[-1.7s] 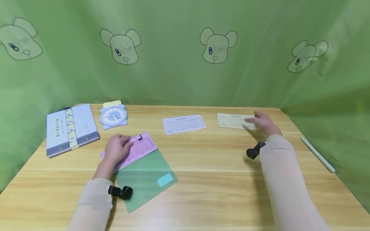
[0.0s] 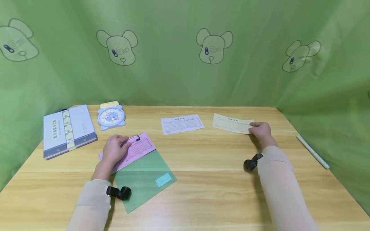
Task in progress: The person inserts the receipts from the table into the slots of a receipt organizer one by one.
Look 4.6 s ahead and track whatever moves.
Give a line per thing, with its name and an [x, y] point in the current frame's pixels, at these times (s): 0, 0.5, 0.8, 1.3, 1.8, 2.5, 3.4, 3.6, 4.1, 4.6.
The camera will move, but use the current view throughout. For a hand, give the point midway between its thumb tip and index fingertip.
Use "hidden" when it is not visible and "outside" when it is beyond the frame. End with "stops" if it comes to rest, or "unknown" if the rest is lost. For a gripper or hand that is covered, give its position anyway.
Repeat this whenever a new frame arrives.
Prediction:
pale yellow receipt: [233, 124] [232, 123] [219, 119] [188, 124] [167, 137] [147, 154] [134, 156] [134, 156] [133, 154] [132, 150]
right hand: [259, 127] [259, 127] [246, 125] [217, 127] [197, 134] [177, 142] [163, 147] [162, 147] [161, 145] [159, 143]

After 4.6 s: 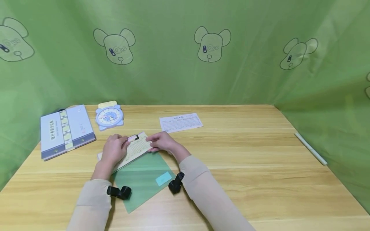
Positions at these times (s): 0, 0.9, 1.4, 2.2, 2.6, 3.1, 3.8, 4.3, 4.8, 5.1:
white receipt: [181, 123] [181, 123] [181, 123] [181, 123] [179, 123] [179, 124] [180, 123] [179, 126] [176, 126] [170, 128]
right hand: [158, 143] [164, 142] [186, 132] [205, 116] [204, 117] [203, 119] [204, 121] [205, 124] [204, 123] [201, 125]

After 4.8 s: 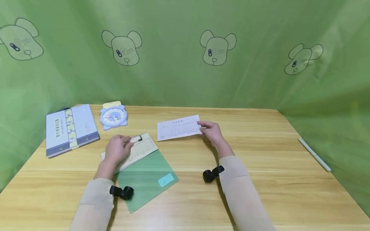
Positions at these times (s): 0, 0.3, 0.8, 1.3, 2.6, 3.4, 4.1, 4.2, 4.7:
white receipt: [179, 128] [174, 129] [162, 150] [147, 158] [134, 153] stops
right hand: [207, 125] [204, 127] [192, 139] [178, 144] [162, 145] stops

